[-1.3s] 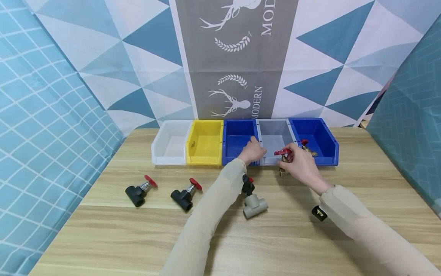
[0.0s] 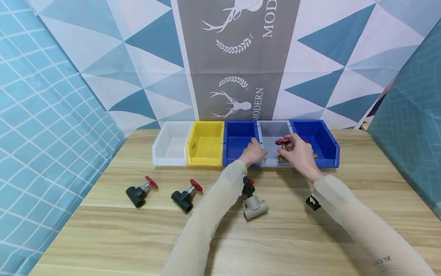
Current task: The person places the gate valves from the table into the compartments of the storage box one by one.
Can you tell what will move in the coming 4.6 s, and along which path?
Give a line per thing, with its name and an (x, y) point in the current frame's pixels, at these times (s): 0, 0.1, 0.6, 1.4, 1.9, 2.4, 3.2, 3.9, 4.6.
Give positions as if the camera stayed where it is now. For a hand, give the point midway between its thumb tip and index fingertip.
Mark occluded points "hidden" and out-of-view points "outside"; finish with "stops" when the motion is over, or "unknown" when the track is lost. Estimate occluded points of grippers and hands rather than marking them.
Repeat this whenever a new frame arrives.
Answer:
brass gate valve with red handwheel: (283, 150) (283, 150) (283, 147) (281, 143) (278, 143) (275, 143) (271, 146) (270, 148) (269, 150)
right hand: (279, 145) (280, 144) (282, 140) (281, 141) (278, 142) (273, 143) (270, 146) stops

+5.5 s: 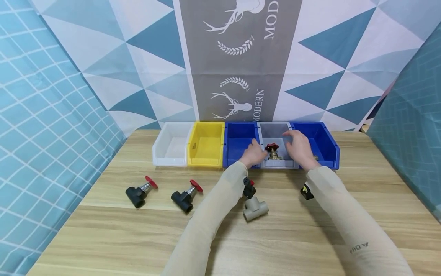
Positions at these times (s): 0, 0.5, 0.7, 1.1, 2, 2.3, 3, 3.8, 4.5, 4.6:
left hand: (257, 145) (257, 145) (257, 145) (257, 145) (257, 144) (256, 147) (256, 160) (254, 191) (245, 197) (244, 198)

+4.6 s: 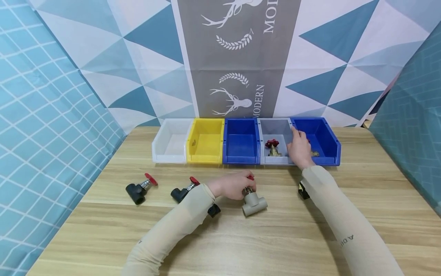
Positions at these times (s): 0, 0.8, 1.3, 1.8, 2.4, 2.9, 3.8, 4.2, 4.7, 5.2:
gray plastic gate valve with red handwheel: (252, 197) (252, 198) (253, 198) (255, 199) (255, 198) (254, 197) (252, 187) (252, 177) (253, 164) (253, 154)
left hand: (244, 196) (247, 196) (251, 198) (252, 198) (251, 197) (251, 196) (249, 185) (249, 174) (248, 164) (247, 155)

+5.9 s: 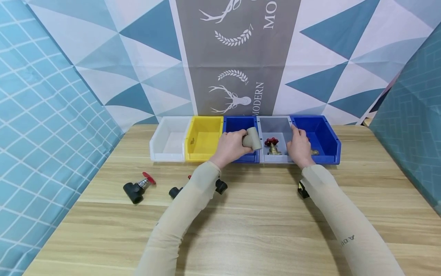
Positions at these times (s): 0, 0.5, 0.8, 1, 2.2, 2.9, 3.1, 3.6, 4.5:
left hand: (247, 143) (245, 137) (245, 136) (244, 135) (242, 136) (239, 136) (239, 136) (238, 138) (243, 140)

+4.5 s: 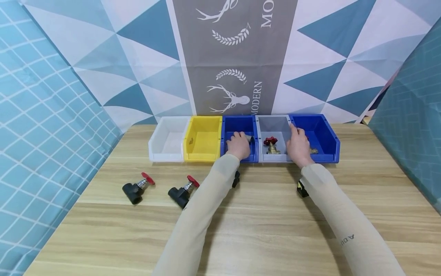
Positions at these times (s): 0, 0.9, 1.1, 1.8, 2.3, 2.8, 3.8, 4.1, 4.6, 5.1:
gray plastic gate valve with red handwheel: (247, 140) (246, 140) (246, 140) (243, 141) (241, 141) stops
left hand: (242, 139) (242, 142) (243, 142) (243, 144) (243, 148) (242, 150) (228, 152) (221, 154) (211, 160) (203, 165)

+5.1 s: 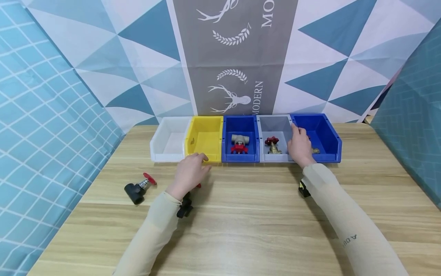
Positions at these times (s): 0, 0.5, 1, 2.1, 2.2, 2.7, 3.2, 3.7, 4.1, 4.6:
black gate valve with red handwheel: (187, 195) (187, 195) (187, 195) (190, 194) (189, 194) (190, 192) (190, 190) (192, 187) (191, 181) (193, 172)
left hand: (204, 165) (196, 178) (195, 185) (191, 191) (191, 191) (189, 188) (189, 186) (191, 181) (192, 174) (194, 165)

